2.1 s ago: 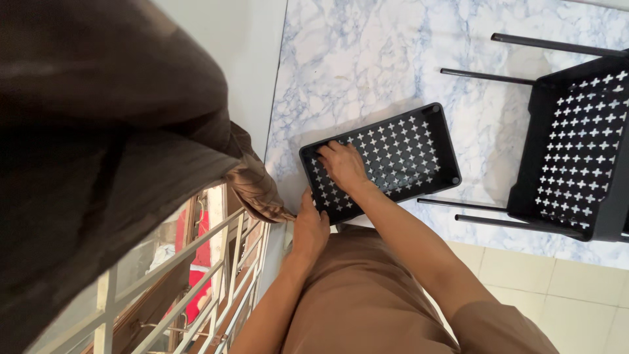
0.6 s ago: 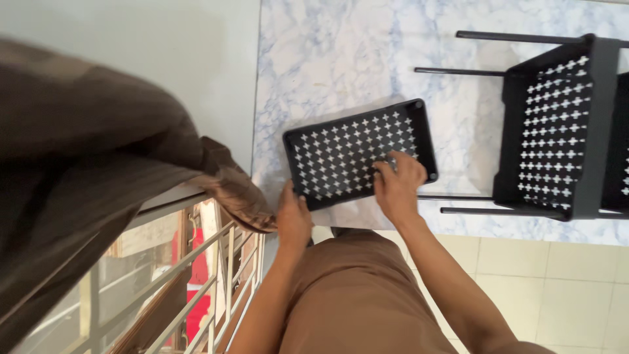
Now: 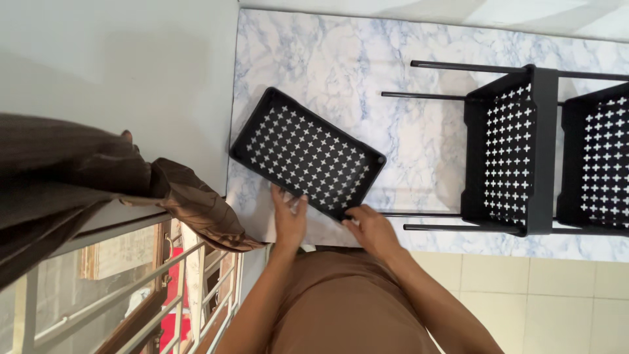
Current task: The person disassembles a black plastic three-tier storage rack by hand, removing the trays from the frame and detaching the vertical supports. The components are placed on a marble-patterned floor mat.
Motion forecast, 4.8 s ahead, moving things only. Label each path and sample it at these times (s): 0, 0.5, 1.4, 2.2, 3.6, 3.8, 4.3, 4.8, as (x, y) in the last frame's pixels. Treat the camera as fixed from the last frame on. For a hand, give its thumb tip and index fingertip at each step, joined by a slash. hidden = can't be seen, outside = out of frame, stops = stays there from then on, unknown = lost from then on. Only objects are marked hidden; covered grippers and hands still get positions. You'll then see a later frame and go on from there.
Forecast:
black perforated plastic tray: (307, 154) (330, 150) stops
left hand: (304, 197)/(272, 177) (324, 197)/(301, 166) (329, 195)/(331, 167) stops

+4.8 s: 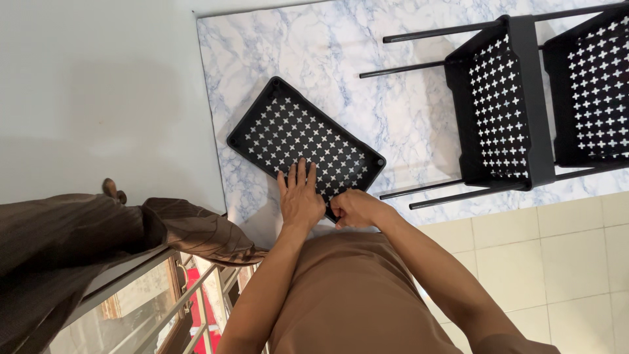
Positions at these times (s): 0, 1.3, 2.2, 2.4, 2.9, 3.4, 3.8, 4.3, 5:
black perforated plastic tray: (306, 148) (306, 149) (308, 156) (311, 172) stops
small round plastic cap: hidden hidden hidden (341, 199) (328, 194) hidden hidden hidden hidden
left hand: (314, 195)/(310, 164) (314, 195)/(311, 164) (323, 206)/(316, 175) (339, 210)/(330, 185) (328, 197)/(326, 188) (264, 143)/(260, 139) (266, 146)/(262, 135) (278, 165)/(272, 150) (277, 161)/(266, 139)
right hand: (340, 228)/(341, 216) (339, 230)/(341, 217) (340, 219)/(340, 213) (343, 201)/(348, 198) (334, 189)/(329, 194) (329, 195)/(324, 192) stops

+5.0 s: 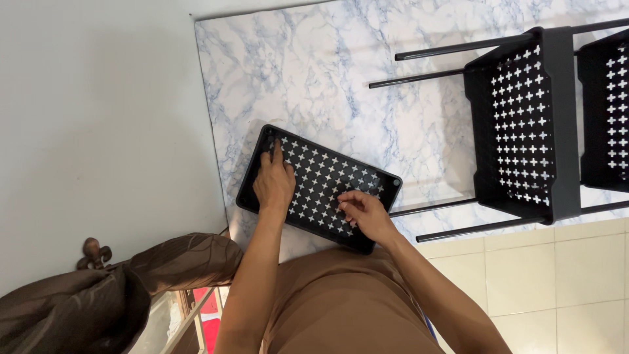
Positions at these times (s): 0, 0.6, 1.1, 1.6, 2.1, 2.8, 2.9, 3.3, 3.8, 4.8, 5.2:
black perforated plastic tray: (319, 188) (321, 187) (311, 169) (303, 166) stops
left hand: (288, 164)/(277, 140) (332, 212)/(305, 188) (309, 195)/(299, 159) (333, 200)/(311, 168) (342, 210)/(320, 175) stops
right hand: (343, 204)/(338, 199) (394, 183)/(392, 176) (382, 205)/(381, 198) (364, 235)/(362, 221) (363, 234)/(363, 223) (365, 229)/(361, 217) (364, 228)/(360, 216) (363, 228)/(360, 215) (364, 232)/(359, 219) stops

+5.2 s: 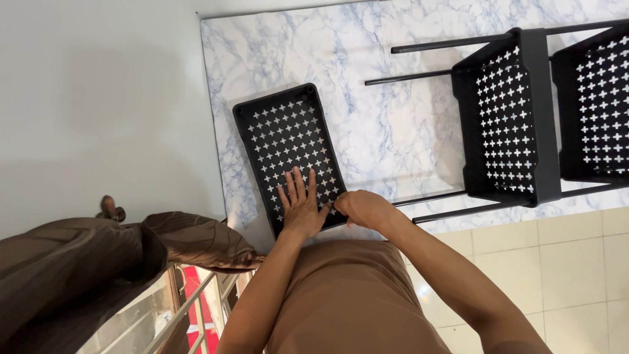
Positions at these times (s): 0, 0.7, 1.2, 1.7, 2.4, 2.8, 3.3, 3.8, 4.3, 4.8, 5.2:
small round plastic cap: hidden hidden hidden hidden hidden hidden (320, 171) (297, 109) (298, 111) hidden hidden
left hand: (330, 204)/(309, 170) (330, 203)/(310, 169) (330, 205)/(309, 171) (331, 204)/(310, 171) (331, 204)/(310, 170) (331, 204)/(310, 171) (322, 173)/(321, 167) (298, 110)/(294, 110) (301, 110)/(297, 111) (297, 115)/(290, 107) (295, 124)/(287, 113)
right hand: (350, 224)/(349, 215) (351, 224)/(346, 209) (351, 224)/(340, 207) (351, 222)/(347, 216) (349, 221)/(354, 214) (346, 210)/(353, 207) (325, 176)/(322, 163) (320, 167)/(316, 151) (324, 172)/(318, 158) stops

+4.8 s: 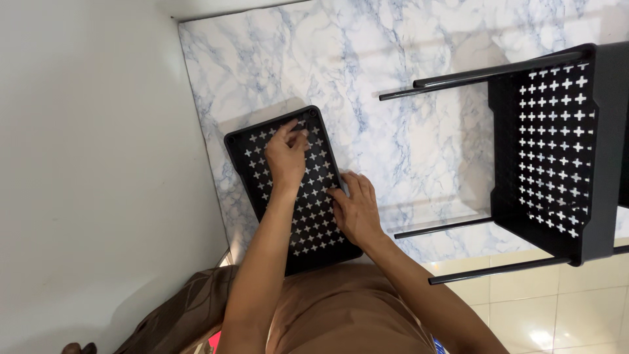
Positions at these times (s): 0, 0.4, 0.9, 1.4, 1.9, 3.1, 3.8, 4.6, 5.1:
black perforated plastic tray: (294, 189) (294, 188) (296, 191) (297, 190) (297, 190) (299, 189) (298, 195) (305, 227) (292, 211)
left hand: (304, 133)/(295, 120) (301, 144)/(292, 127) (305, 136)/(297, 120) (310, 130)/(304, 126) (306, 125)/(304, 129) (306, 137)/(298, 117) (282, 176)/(282, 165) (236, 187)/(227, 176) (226, 219)/(195, 204)
right hand: (337, 203)/(330, 188) (336, 203)/(329, 190) (338, 206)/(330, 191) (339, 207)/(330, 191) (338, 206)/(330, 191) (340, 203)/(333, 188) (349, 226)/(353, 199) (361, 224)/(362, 198) (356, 223)/(357, 203)

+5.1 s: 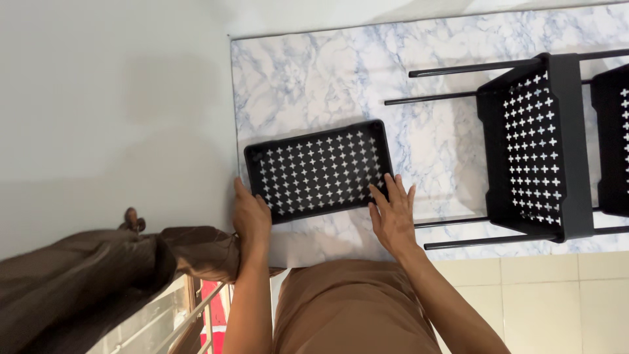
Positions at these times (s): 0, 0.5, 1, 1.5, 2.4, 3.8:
black perforated plastic tray: (319, 172) (332, 181) (300, 183) (284, 184) (282, 221) (299, 217)
left hand: (258, 195)/(235, 178) (312, 245)/(274, 221) (294, 253)/(259, 241) (284, 264)/(280, 252) (285, 288)/(291, 283) (440, 348)/outside
right hand: (371, 204)/(372, 185) (356, 212)/(388, 180) (342, 194)/(350, 160) (330, 223)/(336, 187) (328, 257)/(334, 221) (419, 280)/(416, 259)

